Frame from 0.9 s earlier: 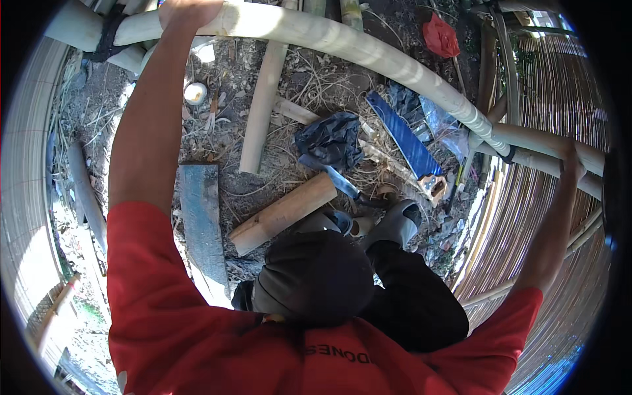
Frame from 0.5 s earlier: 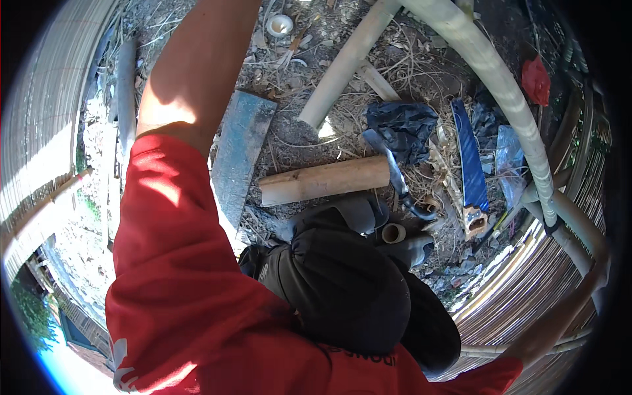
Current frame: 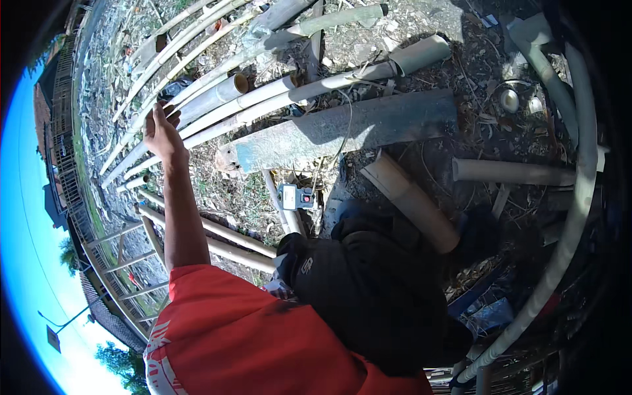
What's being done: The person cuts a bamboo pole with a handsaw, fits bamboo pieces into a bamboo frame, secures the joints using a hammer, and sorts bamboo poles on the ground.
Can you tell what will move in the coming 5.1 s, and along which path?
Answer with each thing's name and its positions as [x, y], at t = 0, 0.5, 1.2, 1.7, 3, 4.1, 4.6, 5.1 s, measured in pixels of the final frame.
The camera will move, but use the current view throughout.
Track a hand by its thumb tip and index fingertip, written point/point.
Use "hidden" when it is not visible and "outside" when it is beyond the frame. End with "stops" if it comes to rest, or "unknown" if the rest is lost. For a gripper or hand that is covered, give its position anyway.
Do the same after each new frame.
thick pale bamboo pole: [217, 248] [217, 248] [217, 248] [214, 246] [210, 202] [195, 123] [221, 129] [222, 120]
left hand: [156, 105]/[164, 101] [245, 119]/[231, 112] [222, 162]/[218, 165] [274, 255]/[276, 269] [229, 182]/[243, 206] [247, 182]/[219, 165] [256, 187]/[228, 173] [280, 108]/[251, 109]
right hand: [521, 357]/[528, 376] [535, 297]/[554, 312] [551, 265]/[572, 274] [552, 267]/[569, 282] [550, 252]/[568, 260] [545, 270]/[567, 279] [548, 263]/[568, 278] [550, 261]/[570, 276]

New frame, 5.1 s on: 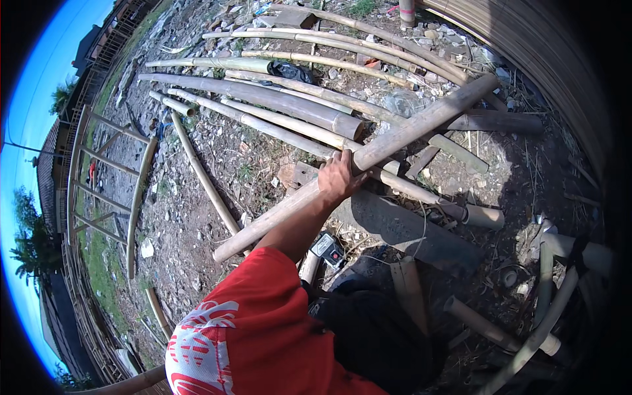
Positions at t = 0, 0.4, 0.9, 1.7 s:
thick pale bamboo pole: [355, 163] [374, 162] [401, 156] [381, 228]
left hand: [370, 175]/[345, 154] [369, 177]/[351, 155] [365, 187]/[362, 159] [247, 207]/[257, 180]
right hand: [469, 393]/outside [469, 394]/outside [469, 394]/outside [460, 295]/[481, 282]

